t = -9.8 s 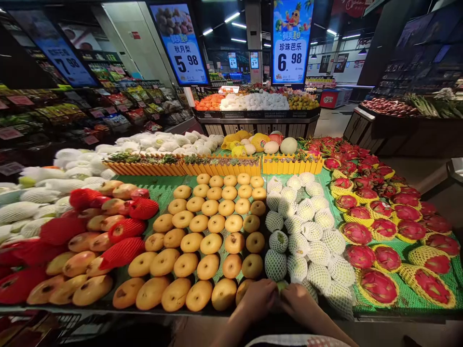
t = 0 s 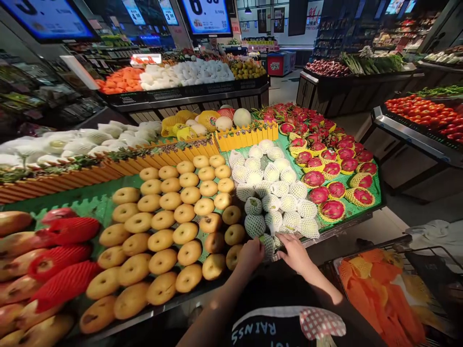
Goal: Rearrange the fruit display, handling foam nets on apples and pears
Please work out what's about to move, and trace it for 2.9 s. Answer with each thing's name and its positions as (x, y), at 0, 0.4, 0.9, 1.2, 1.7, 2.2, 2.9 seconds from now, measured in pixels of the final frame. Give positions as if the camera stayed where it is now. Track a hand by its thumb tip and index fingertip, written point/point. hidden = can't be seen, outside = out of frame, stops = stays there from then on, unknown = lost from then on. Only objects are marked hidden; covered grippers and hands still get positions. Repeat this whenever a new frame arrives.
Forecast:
green guava: (266, 248) (266, 246) (266, 244) (267, 250) (264, 251) (263, 251) (289, 229)
white foam net: (267, 246) (268, 243) (268, 242) (270, 247) (268, 252) (265, 249) (293, 228)
left hand: (260, 246)/(258, 244) (259, 255)/(262, 241) (259, 254)/(263, 246) (261, 248)/(265, 241) (261, 256)/(260, 245) (258, 254)/(259, 241) (294, 241)/(282, 217)
right hand: (281, 252)/(274, 237) (274, 257)/(264, 237) (269, 248)/(265, 248) (272, 256)/(269, 255) (259, 269)/(272, 243) (272, 262)/(272, 244) (300, 226)/(294, 216)

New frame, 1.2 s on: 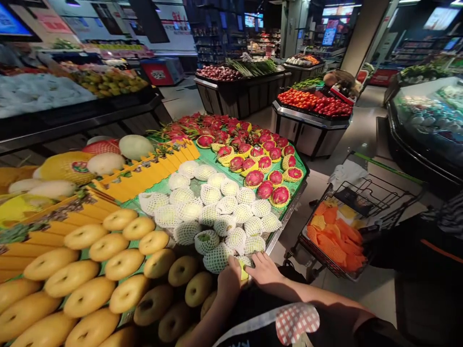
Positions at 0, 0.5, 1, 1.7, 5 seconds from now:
green guava: (244, 270) (241, 273) (239, 274) (251, 237) (237, 271)
white foam net: (245, 265) (245, 272) (238, 273) (252, 234) (344, 220)
left hand: (237, 273)/(237, 263) (240, 280)/(233, 272) (236, 282)/(231, 269) (260, 245)/(239, 231) (257, 249)/(254, 236)
right hand: (251, 271)/(248, 273) (243, 295)/(244, 260) (250, 279)/(244, 262) (257, 229)/(250, 223) (349, 219)/(345, 217)

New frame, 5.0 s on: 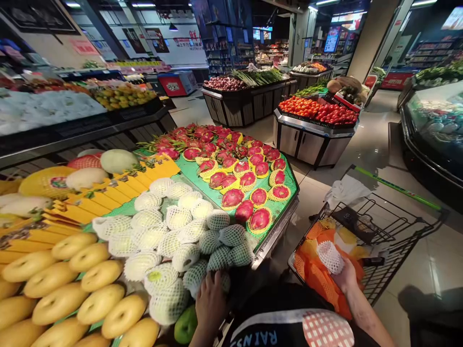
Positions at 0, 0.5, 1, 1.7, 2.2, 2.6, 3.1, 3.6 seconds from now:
white foam net: (330, 256) hidden hidden (312, 246) (312, 246) (312, 246) (312, 246) hidden
guava in white foam net: (218, 282) (219, 283) (219, 282) (216, 282) (216, 283) (210, 288) (216, 282) (216, 282)
left hand: (214, 292)/(217, 272) (213, 290)/(219, 279) (214, 282)/(217, 282) outside/(189, 342) (190, 330)/(201, 315) (192, 325)/(204, 310) (212, 307)/(219, 285) (223, 297)/(226, 284)

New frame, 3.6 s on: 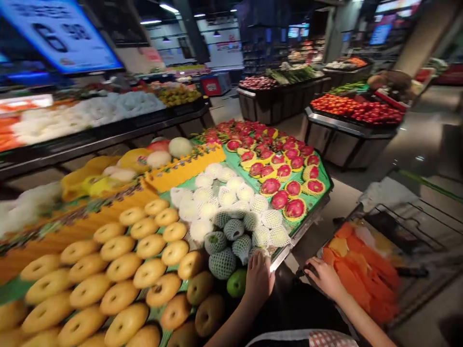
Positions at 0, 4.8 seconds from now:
left hand: (268, 270)/(269, 261) (287, 273)/(287, 259)
right hand: (308, 270)/(305, 269) (351, 245)/(349, 242)

